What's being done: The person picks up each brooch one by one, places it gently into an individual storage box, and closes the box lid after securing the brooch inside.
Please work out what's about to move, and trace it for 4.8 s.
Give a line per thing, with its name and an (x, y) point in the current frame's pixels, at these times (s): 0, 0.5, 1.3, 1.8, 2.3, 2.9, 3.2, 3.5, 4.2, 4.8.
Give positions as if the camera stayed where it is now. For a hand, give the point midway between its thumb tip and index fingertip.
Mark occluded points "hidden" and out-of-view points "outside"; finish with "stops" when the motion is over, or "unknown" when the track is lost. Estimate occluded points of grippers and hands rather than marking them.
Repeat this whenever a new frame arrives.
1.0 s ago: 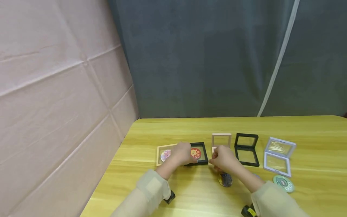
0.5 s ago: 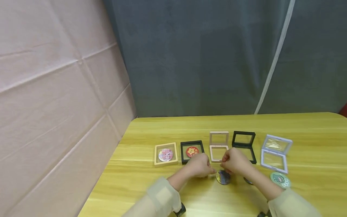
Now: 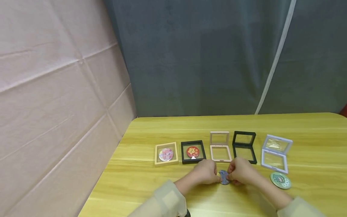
blue and yellow round brooch: (223, 177) (224, 176) (223, 168) (222, 161) (222, 155) stops
left hand: (218, 182) (219, 178) (219, 168) (218, 161) (218, 157) (217, 155) stops
right hand: (230, 179) (230, 178) (228, 172) (227, 164) (227, 158) (226, 155) stops

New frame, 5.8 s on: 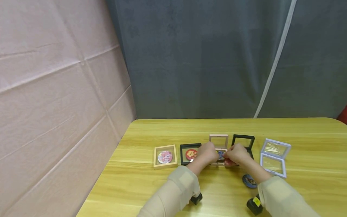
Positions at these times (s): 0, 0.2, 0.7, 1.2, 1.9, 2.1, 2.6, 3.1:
left hand: (216, 158) (216, 158) (217, 157) (217, 156) (212, 153) (209, 142) (214, 138) (216, 141)
right hand: (225, 158) (225, 158) (225, 158) (225, 158) (230, 163) (230, 165) (227, 166) (227, 167)

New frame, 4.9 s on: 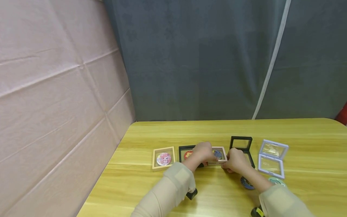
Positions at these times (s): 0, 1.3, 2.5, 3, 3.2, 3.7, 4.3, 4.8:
blue round brooch with orange figure: (248, 183) (248, 183) (249, 182) (250, 182) (249, 182) (249, 182) (247, 178) (247, 172)
left hand: (215, 160) (214, 157) (242, 183) (244, 185) (244, 185) (243, 183) (239, 180) (241, 174)
right hand: (224, 167) (224, 167) (257, 185) (256, 186) (256, 186) (255, 185) (254, 182) (255, 175)

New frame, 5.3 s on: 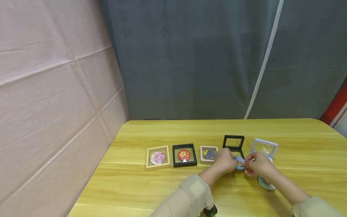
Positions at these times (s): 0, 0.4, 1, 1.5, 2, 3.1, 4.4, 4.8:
blue round brooch with orange figure: (239, 163) (238, 159) (237, 157) stops
left hand: (234, 165) (234, 163) (234, 160) (234, 158) (233, 158) (233, 159) (231, 155) (226, 139)
right hand: (246, 167) (245, 162) (244, 159) (243, 157) (242, 157) (241, 159) (244, 162) (242, 169)

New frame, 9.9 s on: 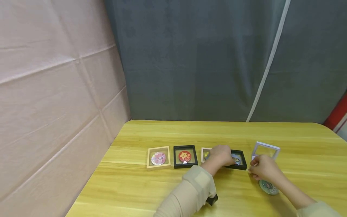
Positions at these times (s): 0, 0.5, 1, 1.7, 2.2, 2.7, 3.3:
green round brooch: (268, 187) (268, 187) (270, 186) (268, 185) (267, 182) (266, 175) (266, 168)
left hand: (232, 163) (246, 166) (262, 184) (262, 186) (262, 182) (264, 175) unknown
right hand: (252, 171) (270, 174) (279, 190) (275, 190) (274, 186) (274, 180) (273, 173)

